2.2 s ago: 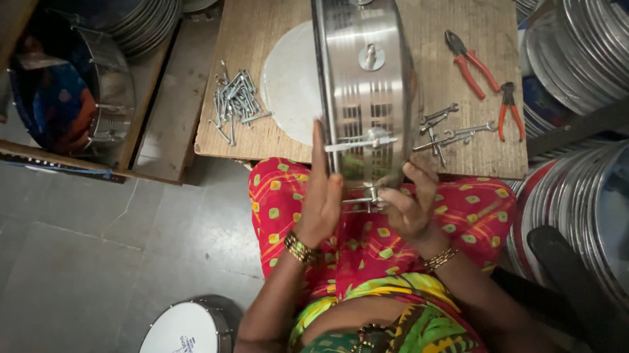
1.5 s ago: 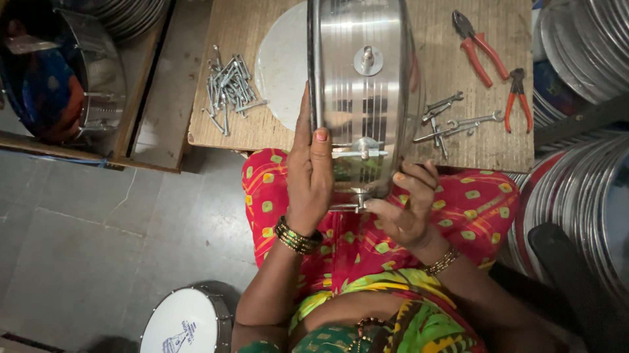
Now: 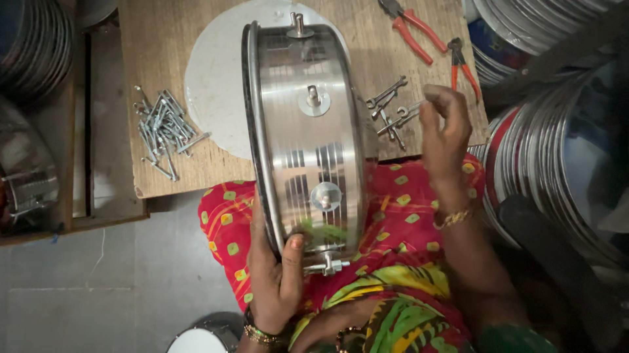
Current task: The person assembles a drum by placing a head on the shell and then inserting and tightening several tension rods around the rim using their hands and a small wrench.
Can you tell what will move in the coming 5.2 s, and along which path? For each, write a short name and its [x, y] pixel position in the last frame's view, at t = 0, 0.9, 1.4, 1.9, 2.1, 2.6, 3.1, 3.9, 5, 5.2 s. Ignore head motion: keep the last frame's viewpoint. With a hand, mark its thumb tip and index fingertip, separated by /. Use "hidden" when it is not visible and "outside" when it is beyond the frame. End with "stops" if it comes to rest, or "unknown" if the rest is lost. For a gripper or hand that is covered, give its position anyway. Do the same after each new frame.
steel drum shell with head and rim: [307, 147] [292, 138] [304, 141] [303, 159] [302, 161] [300, 173] [297, 177] [302, 167] [290, 162] [290, 162]
hooked tension rod with nut: [396, 123] [396, 123] [407, 130] [442, 113] [430, 167] [274, 327] [280, 307] [293, 226] [249, 238] [252, 240]
left hand: [291, 238]/[259, 194] [266, 222]/[235, 185] [283, 222]/[256, 177] [297, 232]/[261, 182] [297, 232]/[262, 184] [300, 237]/[266, 188] [299, 240]/[265, 189] [299, 244]/[264, 191] [287, 238]/[247, 190] [288, 237]/[251, 206]
right hand: [426, 109]/[429, 96] [396, 146]/[410, 140] [425, 121]/[434, 117] [454, 102]/[464, 100] [477, 135]/[489, 125] [384, 223]/[378, 206] [393, 208]/[389, 198] [363, 186]/[365, 182] [343, 206]/[343, 180] [344, 197]/[341, 185]

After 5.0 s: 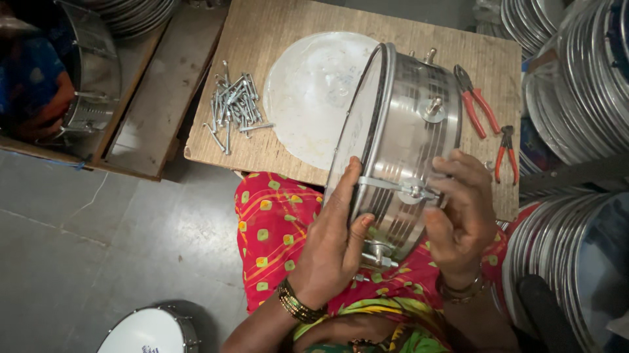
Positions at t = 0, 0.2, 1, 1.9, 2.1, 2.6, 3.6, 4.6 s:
steel drum shell with head and rim: [396, 152] [397, 152] [401, 151] [408, 153] [414, 156] [404, 162] [401, 169] [402, 162]
hooked tension rod with nut: [395, 186] [399, 187] [399, 184] [398, 177] [408, 177] [398, 180] [399, 192] [394, 188]
left hand: [367, 216]/[350, 163] [365, 216]/[367, 172] [359, 219]/[372, 170] [363, 207]/[371, 160] [371, 206]/[376, 158] [369, 212]/[362, 170] [363, 179]/[356, 177] [373, 200]/[353, 164]
right hand: [429, 203]/[434, 182] [428, 197]/[428, 186] [438, 192]/[459, 158] [432, 221]/[442, 174] [417, 226]/[420, 187] [425, 189]/[428, 178] [418, 203]/[434, 187] [420, 203]/[433, 192]

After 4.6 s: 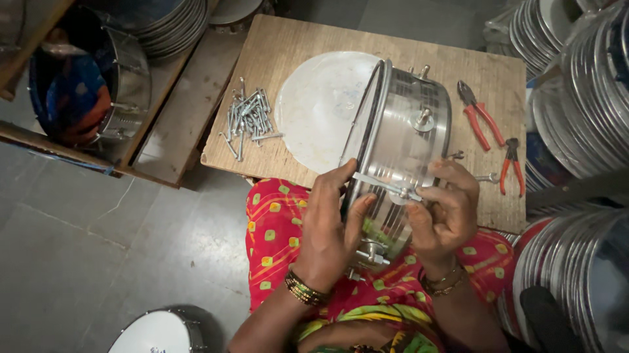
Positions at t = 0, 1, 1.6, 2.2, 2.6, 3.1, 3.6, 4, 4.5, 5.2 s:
steel drum shell with head and rim: [395, 163] [398, 161] [399, 161] [398, 160] [399, 160] [399, 161] [396, 161] [398, 160] [399, 161] [380, 163]
hooked tension rod with nut: [387, 186] [389, 184] [392, 185] [388, 186] [390, 186] [388, 180] [384, 182] [383, 180] [387, 183] [353, 181]
left hand: [368, 196]/[350, 162] [366, 195]/[350, 159] [368, 194]/[352, 156] [366, 196]/[349, 157] [366, 195]/[348, 157] [368, 191]/[349, 150] [363, 195]/[345, 154] [363, 190]/[344, 149] [364, 197]/[348, 154] [325, 181]/[317, 150]
right hand: [412, 201]/[425, 192] [431, 171]/[452, 146] [429, 195]/[425, 184] [412, 200]/[421, 190] [414, 198]/[422, 186] [412, 190]/[418, 185] [405, 195]/[414, 188] [412, 187]/[415, 185] [407, 190]/[414, 185] [366, 196]/[375, 182]

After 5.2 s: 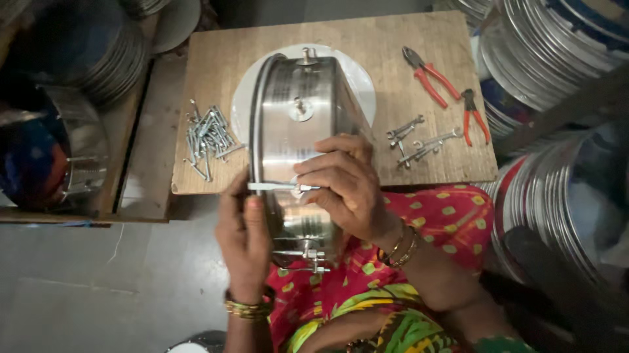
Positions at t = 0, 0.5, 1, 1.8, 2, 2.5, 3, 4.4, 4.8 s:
steel drum shell with head and rim: [307, 159] [321, 155] [263, 176] [319, 154] [313, 148] [313, 125] [307, 122] [307, 143] [306, 150]
hooked tension rod with nut: [281, 186] [299, 212] stops
hooked tension rod: [417, 154] [417, 154] [417, 154] [417, 154] [417, 154] [417, 154] [421, 153] [390, 169] [190, 204]
left hand: [256, 193]/[242, 163] [286, 139]/[279, 105] [192, 181]/[194, 158] [267, 208]/[248, 172] [266, 197]/[244, 166] [260, 161]/[245, 131] [252, 156]/[236, 134] [270, 147]/[249, 115] [271, 147]/[252, 113]
right hand: [299, 197]/[304, 180] [337, 218]/[333, 188] [355, 179]/[344, 180] [366, 163]/[362, 164] [367, 164]/[363, 163] [445, 146]/[452, 140] [434, 162]/[438, 153] [432, 114]/[448, 102] [242, 109]/[231, 99]

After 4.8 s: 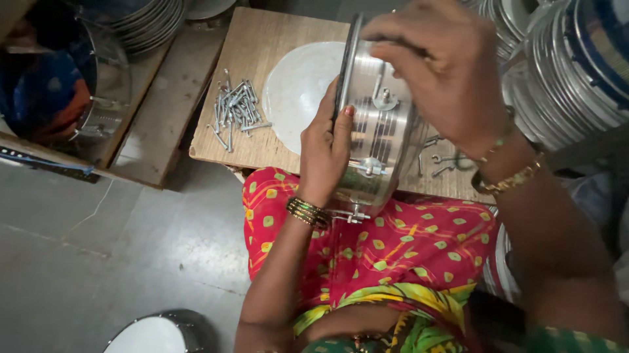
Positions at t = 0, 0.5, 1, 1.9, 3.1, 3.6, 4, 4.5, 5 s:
steel drum shell with head and rim: [378, 118] [376, 122] [375, 124] [378, 125] [379, 108] [375, 106] [379, 105] [385, 109] [385, 111]
hooked tension rod: [379, 78] hidden hidden hidden [369, 85] [366, 87] [364, 89] [378, 90] [378, 95]
left hand: [348, 108]/[335, 74] [351, 108]/[338, 74] [355, 109]/[339, 73] [357, 111]/[341, 81] [347, 107]/[328, 65] [342, 106]/[320, 68] [341, 108]/[321, 71] [349, 113]/[329, 75] [348, 118]/[327, 80]
right hand: [373, 45]/[368, 33] [343, 62]/[340, 48] [344, 62]/[342, 56] [347, 73]/[340, 62] [435, 58]/[431, 36] [471, 152]/[470, 146] [447, 167]/[456, 167] [475, 148]/[466, 154] [448, 124]/[445, 109]

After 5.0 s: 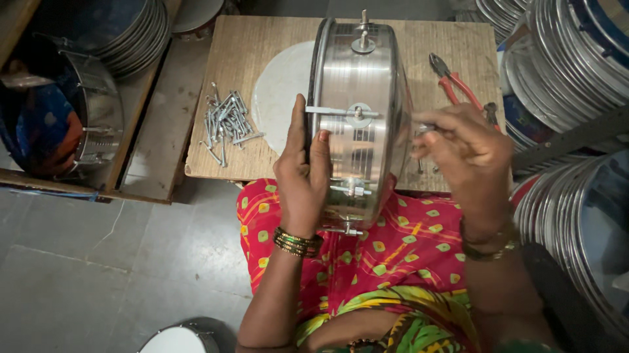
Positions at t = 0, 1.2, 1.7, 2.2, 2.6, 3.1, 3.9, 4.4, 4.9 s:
steel drum shell with head and rim: [359, 123] [359, 129] [370, 129] [375, 130] [371, 130] [374, 135] [364, 136] stops
hooked tension rod: [342, 112] [352, 132] [363, 149] [362, 156] [359, 152] [361, 155] [355, 159] [356, 157] [352, 147]
small steel nut: [425, 127] [397, 133] [409, 157] [405, 162] [402, 159] [401, 160] [397, 164] [397, 161] [388, 150]
left hand: [321, 133]/[296, 95] [331, 155]/[302, 116] [339, 170]/[311, 127] [340, 176]/[313, 135] [335, 172]/[308, 131] [341, 176]/[314, 134] [336, 179]/[306, 138] [333, 175]/[305, 136] [329, 169]/[302, 131]
right hand: [424, 132]/[419, 116] [394, 137]/[394, 124] [408, 154]/[409, 148] [405, 167]/[411, 152] [397, 166]/[406, 149] [399, 160]/[413, 150] [393, 170]/[403, 157] [403, 166]/[415, 133] [389, 147]/[391, 139]

